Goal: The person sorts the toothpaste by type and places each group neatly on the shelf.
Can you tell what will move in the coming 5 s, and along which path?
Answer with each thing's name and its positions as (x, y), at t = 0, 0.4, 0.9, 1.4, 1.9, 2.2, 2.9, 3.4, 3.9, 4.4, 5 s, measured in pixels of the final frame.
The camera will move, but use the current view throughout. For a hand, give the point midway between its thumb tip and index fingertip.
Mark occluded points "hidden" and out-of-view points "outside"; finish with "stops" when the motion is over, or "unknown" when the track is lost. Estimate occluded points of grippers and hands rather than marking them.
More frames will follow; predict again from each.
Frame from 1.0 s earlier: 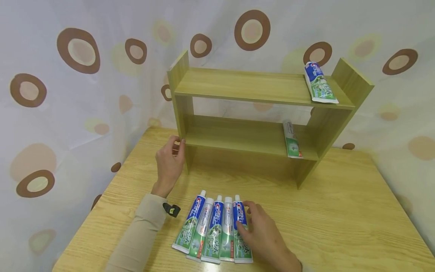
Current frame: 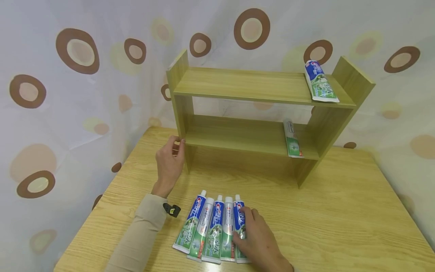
blue and green toothpaste tube: (241, 230) (242, 229) (243, 229) (246, 218) (252, 205) (257, 194) (258, 181) (264, 173) (268, 150) (265, 138) (266, 136)
right hand: (241, 217) (243, 219) (245, 216) (248, 212) (252, 201) (257, 191) (258, 179) (264, 172) (267, 147) (265, 136) (265, 133)

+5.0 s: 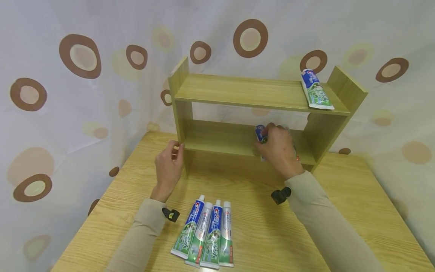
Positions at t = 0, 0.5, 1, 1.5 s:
blue and green toothpaste tube: (264, 141) (268, 143) (277, 147) (287, 114)
right hand: (263, 138) (266, 141) (276, 145) (282, 109)

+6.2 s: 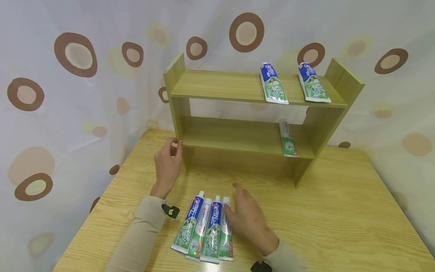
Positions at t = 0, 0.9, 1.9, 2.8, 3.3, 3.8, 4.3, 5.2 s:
silver and green toothpaste tube: (226, 230) (228, 229) (230, 223) (241, 195) (248, 177) (251, 166) (258, 147) (258, 138)
right hand: (233, 193) (228, 208) (231, 210) (242, 186) (248, 169) (252, 159) (259, 140) (259, 131)

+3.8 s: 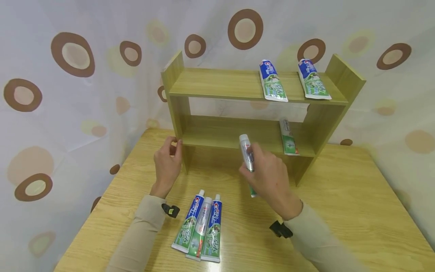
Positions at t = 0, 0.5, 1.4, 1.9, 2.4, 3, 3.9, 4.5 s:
silver and green toothpaste tube: (250, 165) (257, 146) (258, 137) stops
right hand: (252, 157) (258, 138) (259, 129) (259, 129) (261, 130) (259, 128) (269, 126) (249, 161)

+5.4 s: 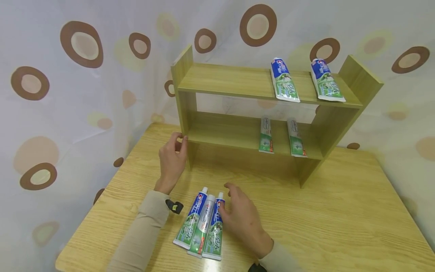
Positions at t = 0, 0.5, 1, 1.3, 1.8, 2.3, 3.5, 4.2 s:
blue and green toothpaste tube: (215, 228) (216, 228) (216, 228) (218, 227) (220, 227) (223, 227) (238, 189) (250, 157)
right hand: (228, 192) (223, 201) (219, 206) (220, 207) (220, 209) (222, 206) (237, 168) (248, 136)

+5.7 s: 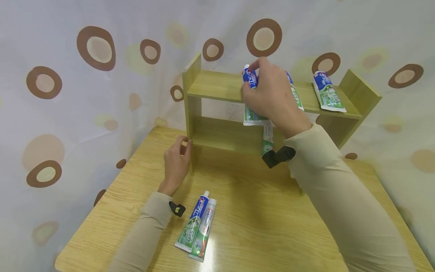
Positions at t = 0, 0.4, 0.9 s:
blue and green toothpaste tube: (254, 96) (255, 90) (254, 86)
right hand: (252, 79) (255, 74) (256, 71)

